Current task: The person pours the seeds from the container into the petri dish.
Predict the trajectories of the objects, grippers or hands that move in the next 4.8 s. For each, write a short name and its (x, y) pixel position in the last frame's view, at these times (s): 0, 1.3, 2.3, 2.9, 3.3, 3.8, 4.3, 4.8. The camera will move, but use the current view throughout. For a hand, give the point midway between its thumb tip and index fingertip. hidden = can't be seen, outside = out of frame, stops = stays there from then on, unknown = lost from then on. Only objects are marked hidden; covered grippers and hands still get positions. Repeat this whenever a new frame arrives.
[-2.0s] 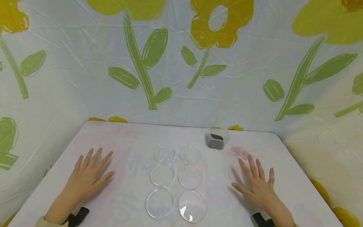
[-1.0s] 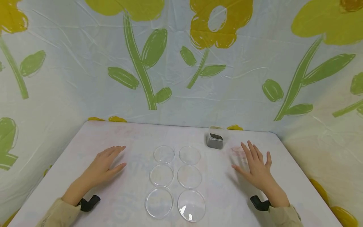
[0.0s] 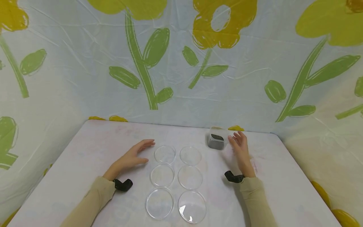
clear plastic seed container: (217, 139) (218, 138) (218, 136) (210, 129) (200, 127) (192, 128) (184, 133) (179, 135)
left hand: (157, 150) (168, 152) stops
right hand: (241, 134) (228, 137) (225, 136) (216, 130) (209, 127) (200, 128) (194, 131) (192, 134)

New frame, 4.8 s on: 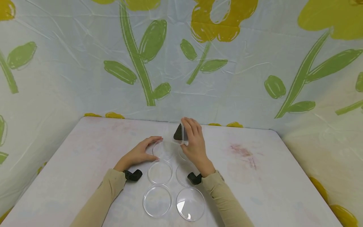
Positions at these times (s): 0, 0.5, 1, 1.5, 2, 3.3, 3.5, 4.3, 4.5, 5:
clear plastic seed container: (178, 132) (174, 135) (172, 137) stops
right hand: (190, 131) (187, 133) stops

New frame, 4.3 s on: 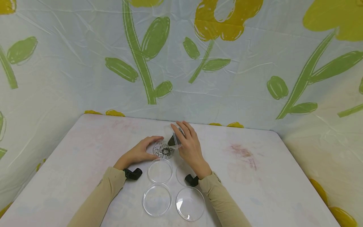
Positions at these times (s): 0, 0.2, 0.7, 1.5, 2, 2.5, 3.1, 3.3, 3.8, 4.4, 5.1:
clear plastic seed container: (172, 137) (172, 137) (172, 137) (173, 136) (178, 131) (191, 128) (207, 128) (211, 130) (214, 133) stops
right hand: (185, 133) (185, 133) (185, 133) (188, 133) (189, 131) (199, 127) (217, 126) (220, 127) (224, 131) (224, 134) (231, 124)

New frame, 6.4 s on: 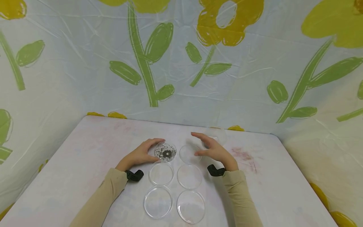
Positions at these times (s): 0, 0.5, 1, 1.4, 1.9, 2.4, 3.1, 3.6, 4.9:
clear petri dish lid: (190, 154) (190, 154) (190, 154) (190, 153) (188, 153) (188, 153) (187, 152) (185, 149) (170, 145)
right hand: (199, 144) (200, 152) (199, 154) (198, 153) (197, 153) (196, 152) (195, 149) (192, 147) (174, 144)

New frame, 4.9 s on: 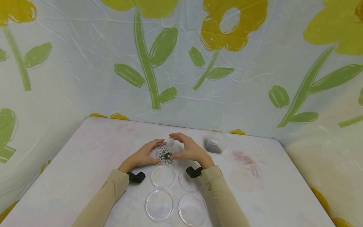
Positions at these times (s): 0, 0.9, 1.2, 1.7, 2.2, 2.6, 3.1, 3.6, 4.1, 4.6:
clear petri dish lid: (172, 148) (165, 151) (164, 151) (164, 151) (167, 154) stops
left hand: (169, 151) (168, 148) (168, 148) (168, 149) (168, 149) (162, 150) (156, 163) (162, 174) (164, 175) (165, 175)
right hand: (176, 146) (167, 151) (166, 153) (167, 154) (169, 149) (174, 143) (195, 130) (227, 122) (236, 133) (226, 140)

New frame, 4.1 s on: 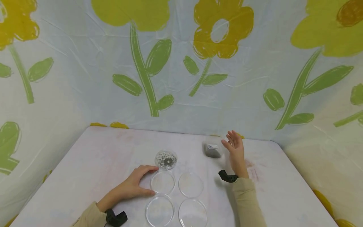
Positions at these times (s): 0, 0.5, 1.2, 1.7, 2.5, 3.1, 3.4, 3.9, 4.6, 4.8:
clear plastic seed container: (214, 147) (214, 147) (214, 146) (213, 141) (200, 139) (189, 145) (183, 152) (176, 158) (173, 161) (172, 163)
right hand: (233, 136) (224, 144) (222, 145) (219, 140) (206, 139) (194, 146) (189, 152) (183, 157) (180, 159) (179, 160)

